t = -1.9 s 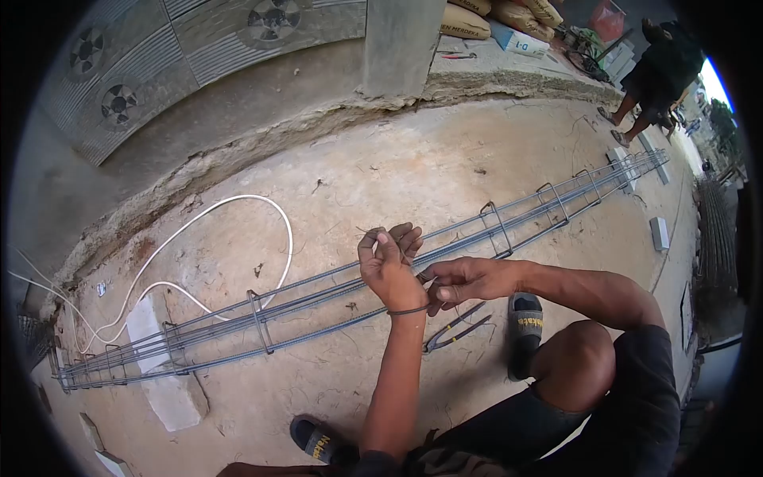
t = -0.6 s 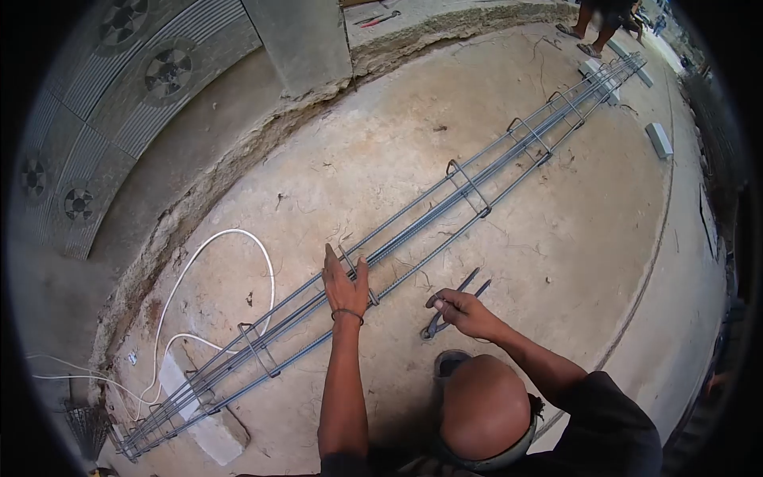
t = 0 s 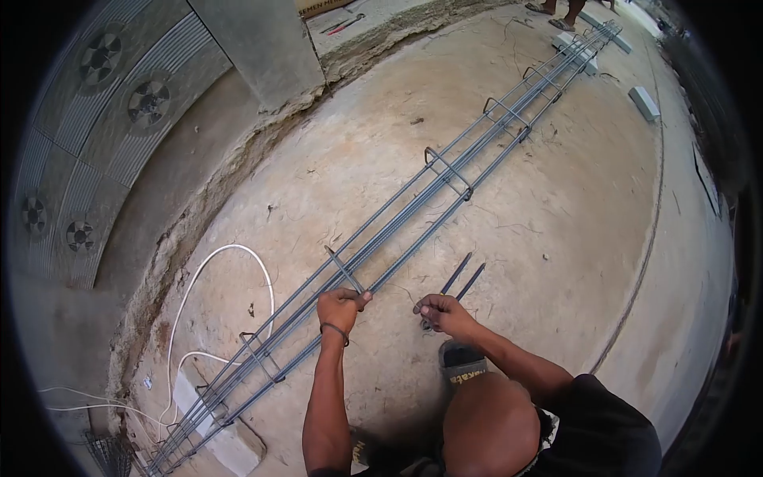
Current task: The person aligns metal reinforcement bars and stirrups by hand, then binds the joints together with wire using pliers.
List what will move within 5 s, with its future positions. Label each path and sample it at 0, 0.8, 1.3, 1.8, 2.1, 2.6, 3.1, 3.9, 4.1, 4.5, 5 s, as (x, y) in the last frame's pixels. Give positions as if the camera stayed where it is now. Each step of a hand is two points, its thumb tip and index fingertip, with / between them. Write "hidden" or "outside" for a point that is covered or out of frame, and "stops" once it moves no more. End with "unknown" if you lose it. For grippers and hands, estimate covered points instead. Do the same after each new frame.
thin tie wire: (417, 306) (369, 300) (366, 299) (366, 304) (366, 303) (366, 300) (361, 301) (386, 304) (421, 311) (423, 326) (397, 353)
left hand: (368, 296)/(359, 295) (367, 295)/(363, 289) (361, 302)/(363, 303) (358, 317)/(356, 311) (356, 317)/(350, 315) (350, 296)/(349, 283) (350, 295)/(354, 296) (368, 307)/(368, 302) (364, 310)/(362, 302) stops
right hand: (422, 310)/(416, 314) (370, 303)/(367, 298) (369, 302)/(369, 296) (371, 302)/(373, 298) (370, 302)/(373, 298) (369, 302)/(373, 298) (362, 304)/(370, 298) (380, 303)/(384, 309) (374, 306)/(378, 308) (364, 341)/(371, 330) (382, 309)/(384, 313)

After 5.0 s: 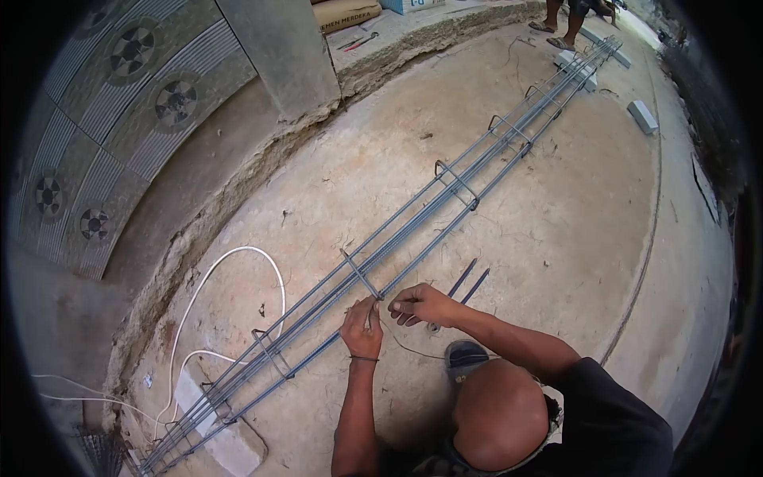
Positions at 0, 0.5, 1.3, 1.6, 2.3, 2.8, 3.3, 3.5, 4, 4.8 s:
blue-handled pincer pliers: (459, 295) (453, 299) (421, 313) (407, 313) (399, 315) (405, 326) (405, 332) (396, 329) (395, 289) (397, 326)
thin tie wire: (408, 347) (410, 344) (470, 336) (470, 356) (471, 354) (472, 384) (461, 391) (459, 386) (469, 239) (462, 354)
left hand: (375, 304)/(372, 299) (379, 308)/(372, 313) (397, 307)/(377, 303) (403, 317)/(377, 303) (383, 299)/(398, 290) (384, 301)/(402, 296) (383, 294)/(393, 304) (379, 294)/(391, 302) (376, 276)/(386, 269) (387, 291)/(390, 307)
right hand: (394, 305)/(395, 311) (461, 297)/(453, 289) (438, 318)/(426, 326) (424, 320)/(423, 327) (424, 335)/(430, 317) (422, 360)/(417, 331) (417, 360)/(442, 315) (419, 359)/(431, 363) (426, 279)/(420, 260) (421, 350)/(433, 351)

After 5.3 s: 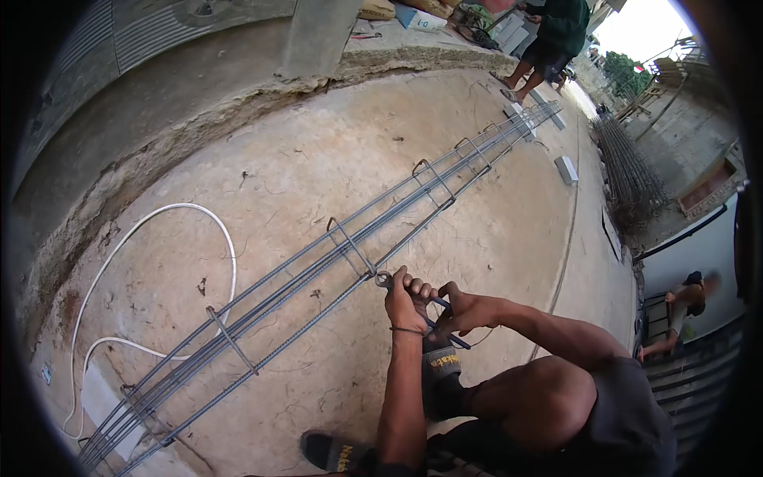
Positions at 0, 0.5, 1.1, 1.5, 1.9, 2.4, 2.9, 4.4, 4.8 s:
blue-handled pincer pliers: (421, 304) (420, 296) (421, 300) (421, 315) (423, 304) (438, 303) (445, 283) (450, 287) (450, 287)
thin tie wire: (471, 337) hidden hidden hidden hidden (465, 309) (449, 297) (448, 282) (388, 246)
left hand: (402, 268)/(404, 283) (408, 267)/(414, 281) (412, 265)/(413, 280) (396, 275)/(395, 296) (401, 278)/(413, 281) (414, 289)/(413, 302) (399, 244)/(413, 265) (393, 283)/(397, 275) (379, 284)/(372, 274)
right hand: (433, 336)/(443, 305) (441, 325)/(448, 311) (440, 325)/(440, 306) (423, 349)/(426, 357) (441, 337)/(449, 315) (478, 305)/(478, 306) (449, 302)/(445, 305) (411, 277)/(406, 280) (409, 288)/(405, 273)

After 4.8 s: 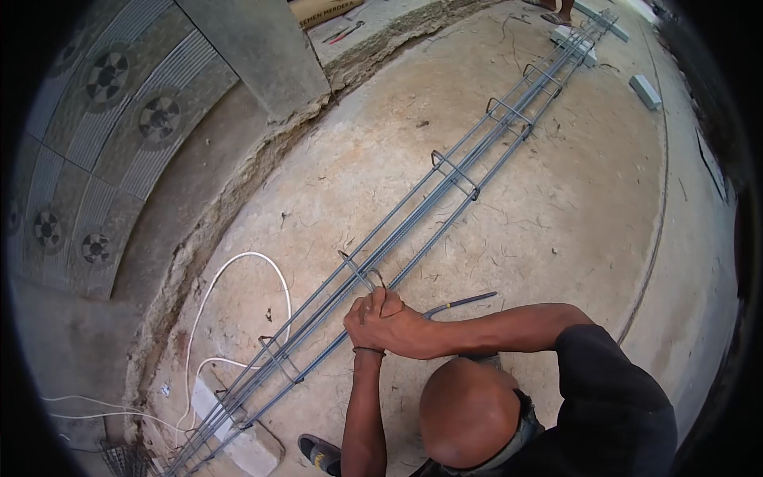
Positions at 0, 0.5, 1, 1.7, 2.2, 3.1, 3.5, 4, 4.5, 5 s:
blue-handled pincer pliers: (451, 311) (451, 311) (451, 311) (451, 311) (451, 311) (449, 313) (430, 315) (431, 322) (429, 317) (425, 309)
thin tie wire: (379, 277) (302, 326) (336, 344) (387, 313) (387, 313) (416, 348) (420, 344) (423, 349) (425, 355) (434, 338)
left hand: (388, 307)/(380, 298) (373, 300)/(374, 301) (366, 317)/(377, 321) (375, 302)/(379, 311) (374, 303)/(388, 297) (383, 309)/(392, 305) (392, 312)/(406, 313) stops
right hand: (381, 326)/(376, 312) (385, 303)/(389, 314) (390, 302)/(392, 309) (395, 290)/(397, 308) (399, 323)/(395, 313) (464, 324)/(457, 317) (457, 329)/(427, 325) (460, 331)/(428, 330) (457, 327)/(429, 327) (451, 318)/(438, 310)

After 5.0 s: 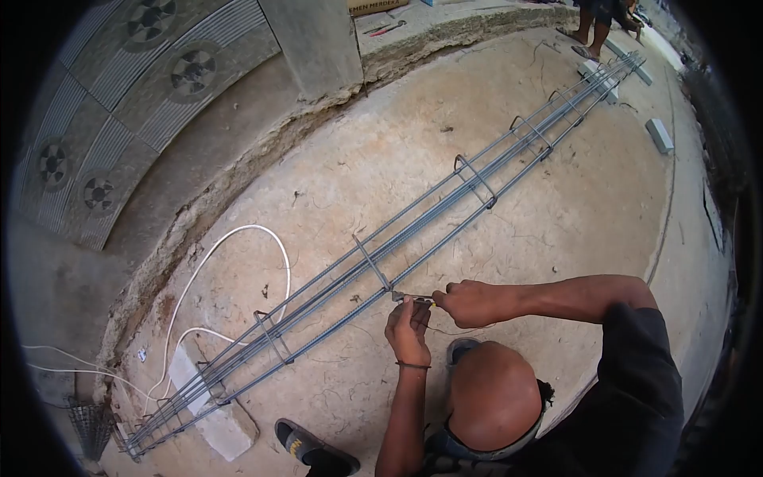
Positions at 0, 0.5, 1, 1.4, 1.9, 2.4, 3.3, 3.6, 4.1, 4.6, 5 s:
blue-handled pincer pliers: (436, 301) (438, 309) (440, 306) (434, 295) (432, 311) (437, 310) (432, 321) (429, 319) (433, 321) (435, 319) (429, 317)
thin tie wire: (439, 332) (448, 323) (438, 340) (489, 296) hidden hidden hidden hidden hidden hidden hidden
left hand: (403, 299)/(412, 299) (398, 302)/(415, 296) (399, 301)/(414, 301) (403, 280)/(415, 284) (409, 283)/(416, 291) (416, 278)/(419, 291) (414, 284)/(417, 301) (416, 283)/(424, 295) (414, 282)/(424, 290) (414, 283)/(426, 294) (414, 287)/(423, 296)
right hand: (459, 313)/(447, 305) (453, 314)/(433, 318) (459, 313)/(437, 320) (444, 307)/(439, 292) (444, 341)/(450, 343) (462, 325)/(460, 307) (445, 347)/(447, 325) (448, 346)/(448, 328) (449, 322)/(440, 332) (454, 314)/(435, 335) (432, 341)/(429, 354)

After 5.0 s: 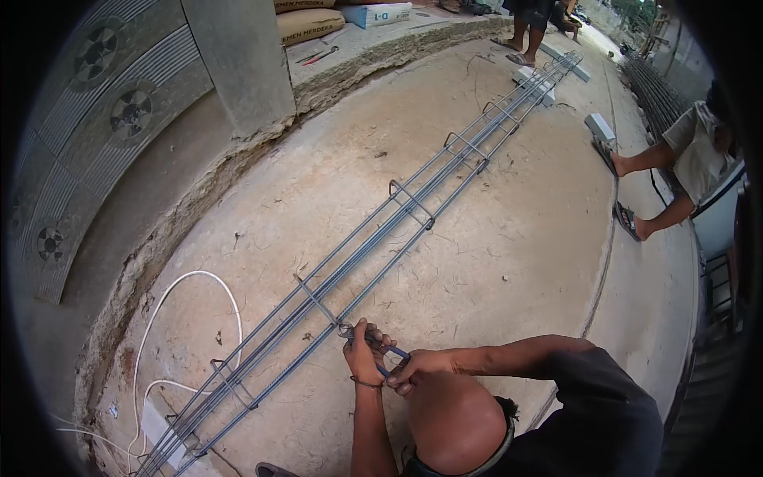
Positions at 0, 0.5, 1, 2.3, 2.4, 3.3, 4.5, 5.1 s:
blue-handled pincer pliers: (380, 349) (382, 349) (383, 345) (400, 340) (393, 344) (398, 365) (360, 413) (387, 391)
thin tie wire: hidden hidden hidden (390, 382) (387, 384) (354, 398) (313, 413) (304, 414)
left hand: (361, 320)/(372, 328) (364, 320)/(369, 332) (372, 315)/(379, 329) (375, 352)/(387, 355) (374, 350)/(385, 356) (366, 371)/(379, 375) (320, 396)/(323, 392) (271, 405)/(274, 390)
right hand: (388, 371)/(388, 384) (409, 371)/(416, 359) (407, 370)/(411, 342) (434, 320)/(436, 331) (426, 331)/(430, 336) (428, 360)/(419, 353) (363, 420)/(383, 424) (312, 431)/(308, 428)

